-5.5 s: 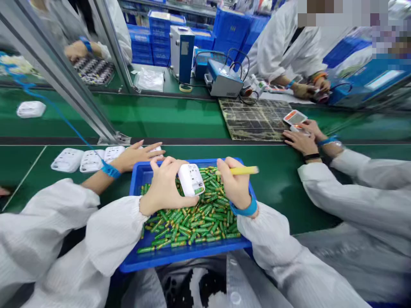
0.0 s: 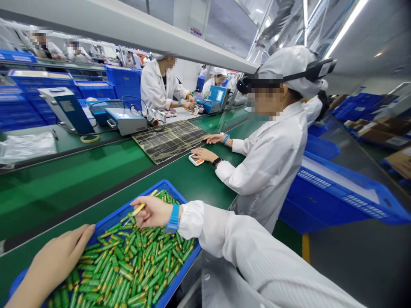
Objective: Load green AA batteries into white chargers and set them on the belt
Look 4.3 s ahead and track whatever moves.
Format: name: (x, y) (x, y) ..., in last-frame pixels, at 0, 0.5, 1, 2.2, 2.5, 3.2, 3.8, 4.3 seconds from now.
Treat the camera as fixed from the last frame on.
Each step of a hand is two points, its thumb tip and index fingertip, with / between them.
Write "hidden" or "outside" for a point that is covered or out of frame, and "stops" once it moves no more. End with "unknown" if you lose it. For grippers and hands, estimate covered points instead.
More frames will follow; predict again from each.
yellow screwdriver: (137, 210) (142, 199) (134, 189) (114, 211) (114, 209) (132, 198) (125, 214) (123, 239)
white charger with orange-trimmed screen: hidden (143, 186) hidden (89, 224) (84, 222) (71, 243) (79, 242) (77, 245)
left hand: (84, 232)/(93, 231) (91, 231)/(95, 232) (94, 230)/(92, 241) (100, 233)/(89, 214) (99, 233)/(84, 211) (107, 244)/(79, 220) (105, 248)/(89, 221) (98, 247)/(90, 225)
right hand: (129, 207)/(141, 205) (122, 202)/(129, 209) (132, 185)/(138, 183) (99, 220)/(109, 211) (97, 213)/(110, 209) (106, 199)/(114, 206) (89, 229)/(101, 239) (88, 245)/(107, 253)

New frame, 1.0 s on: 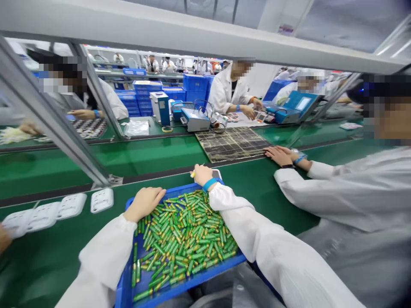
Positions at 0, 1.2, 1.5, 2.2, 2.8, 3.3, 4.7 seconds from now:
yellow screwdriver: (193, 175) (178, 184) (179, 183) (198, 179) (195, 189) (189, 206) (193, 181)
white charger with orange-trimmed screen: hidden (166, 186) (165, 182) (164, 191) (165, 193) (164, 195) (161, 194)
left hand: (165, 191)/(161, 199) (168, 195)/(163, 179) (167, 195)/(162, 176) (175, 204)/(164, 180) (171, 207)/(168, 183) (168, 204)/(167, 187) (169, 206)/(162, 184)
right hand: (192, 171)/(196, 171) (168, 187)/(175, 183) (169, 180)/(177, 182) (183, 172)/(184, 180) (173, 187)/(175, 198) (168, 198)/(176, 210) (180, 176)/(189, 189)

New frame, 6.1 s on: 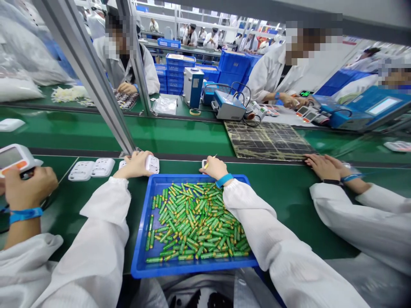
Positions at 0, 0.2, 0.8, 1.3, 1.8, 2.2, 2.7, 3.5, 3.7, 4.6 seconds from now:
yellow screwdriver: (215, 157) (212, 160) (220, 167) (222, 173) (218, 176) (218, 174) (202, 205) (229, 173) (237, 172) (233, 173)
white charger with orange-trimmed screen: (205, 164) (206, 162) (194, 178) (196, 182) (195, 183) (195, 184) (196, 185) (193, 181) stops
left hand: (155, 174)/(152, 157) (146, 176)/(147, 158) (201, 191)/(192, 165) (199, 195)/(193, 173) (197, 196)/(193, 175) (197, 197)/(193, 177) (193, 193)/(196, 182) (197, 193)/(191, 170) stops
right hand: (201, 170)/(207, 164) (201, 164)/(208, 160) (210, 159)/(203, 163) (201, 177)/(210, 177) (200, 179)/(209, 180) (200, 179)/(209, 179) (194, 197)/(194, 201) (211, 175)/(220, 178) stops

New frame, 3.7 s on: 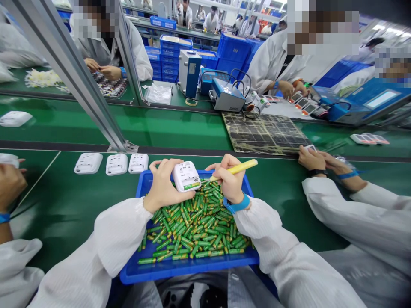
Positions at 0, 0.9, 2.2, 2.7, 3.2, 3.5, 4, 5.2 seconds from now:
yellow screwdriver: (236, 169) (231, 170) (215, 164) (213, 165) (210, 166) (211, 162) hidden hidden
white charger with orange-trimmed screen: (117, 164) (117, 164) (117, 164) (100, 161) (104, 163) stops
white charger with orange-trimmed screen: (138, 163) (138, 163) hidden (121, 160) (124, 163) stops
white charger with orange-trimmed screen: (186, 176) (186, 176) (157, 162) (142, 163) stops
white charger with orange-trimmed screen: hidden hidden hidden hidden (282, 165) (282, 165) (245, 167) (198, 184)
left hand: (192, 189)/(184, 165) (191, 190)/(183, 165) (158, 171)/(159, 156) (137, 173)/(142, 153) (180, 170)/(180, 163) (180, 172)/(177, 167) (180, 172)/(176, 171) (200, 212)/(198, 168)
right hand: (213, 171)/(222, 175) (210, 172)/(220, 174) (207, 161)/(217, 165) (205, 161)/(214, 166) (204, 163)/(213, 166) (200, 157)/(207, 162) (229, 167)/(237, 165) (192, 166)/(181, 175)

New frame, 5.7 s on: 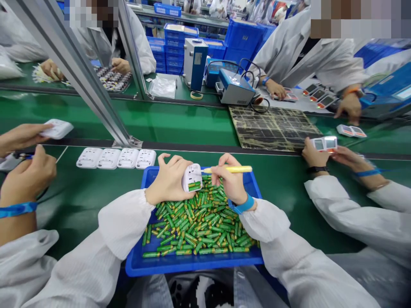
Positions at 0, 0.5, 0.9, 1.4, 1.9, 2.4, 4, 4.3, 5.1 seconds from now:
yellow screwdriver: (228, 170) (221, 181) (211, 204) (230, 171) (221, 168) stops
white charger with orange-trimmed screen: (109, 158) (109, 158) (109, 158) (109, 158) (109, 158) (109, 158) (65, 158) (48, 160) (46, 162)
white charger with orange-trimmed screen: (128, 158) (128, 158) (128, 158) (128, 158) (128, 158) (128, 158) (82, 158) (67, 158) (67, 161)
white charger with orange-trimmed screen: (146, 158) (146, 158) (146, 158) (146, 158) (146, 158) (146, 158) (100, 156) (97, 157) (88, 160)
white charger with orange-trimmed screen: (192, 178) (190, 177) (190, 180) (188, 175) (185, 169) (176, 157) (124, 157) (111, 155) (110, 157)
left hand: (194, 190)/(193, 167) (193, 189)/(192, 167) (192, 188)/(189, 172) (192, 187)/(186, 164) (191, 181)/(182, 161) (182, 166)/(172, 148) (119, 162)/(123, 148) (105, 159)/(108, 145) (186, 173)/(188, 168)
right hand: (212, 166)/(219, 168) (200, 179)/(210, 181) (197, 193)/(205, 203) (215, 169)/(225, 173) (211, 165)/(220, 169) (217, 161)/(228, 167) stops

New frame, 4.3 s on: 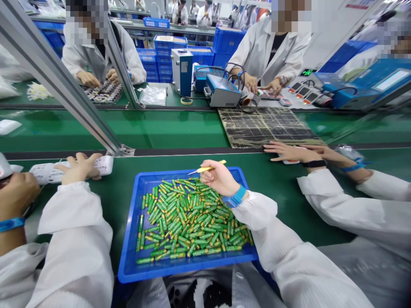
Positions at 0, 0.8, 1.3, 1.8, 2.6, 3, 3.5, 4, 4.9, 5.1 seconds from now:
yellow screwdriver: (208, 168) (209, 167) (208, 168) (206, 169) (203, 167) (212, 158) (215, 151) (217, 150) (200, 166) (197, 164)
white charger with orange-trimmed screen: (89, 167) (81, 170) stops
white charger with orange-trimmed screen: hidden hidden hidden hidden hidden (237, 156) (229, 154) (212, 157) (186, 164) (185, 165)
left hand: (99, 169)/(101, 155) (177, 177)/(180, 172) (175, 179)/(179, 172) (174, 179)/(179, 171) (175, 176)/(176, 168) (176, 175)/(176, 166) (175, 176)/(177, 167) (175, 176)/(178, 168) (186, 182)/(181, 159) (185, 183)/(179, 160)
right hand: (201, 164)/(212, 170) (202, 164)/(213, 168) (200, 165)/(211, 169) (199, 166)/(209, 169) (198, 165)/(208, 168) (201, 153)/(201, 156) (210, 159)/(210, 154) (208, 161)/(213, 152) (178, 179)/(196, 163) (176, 180)/(192, 164)

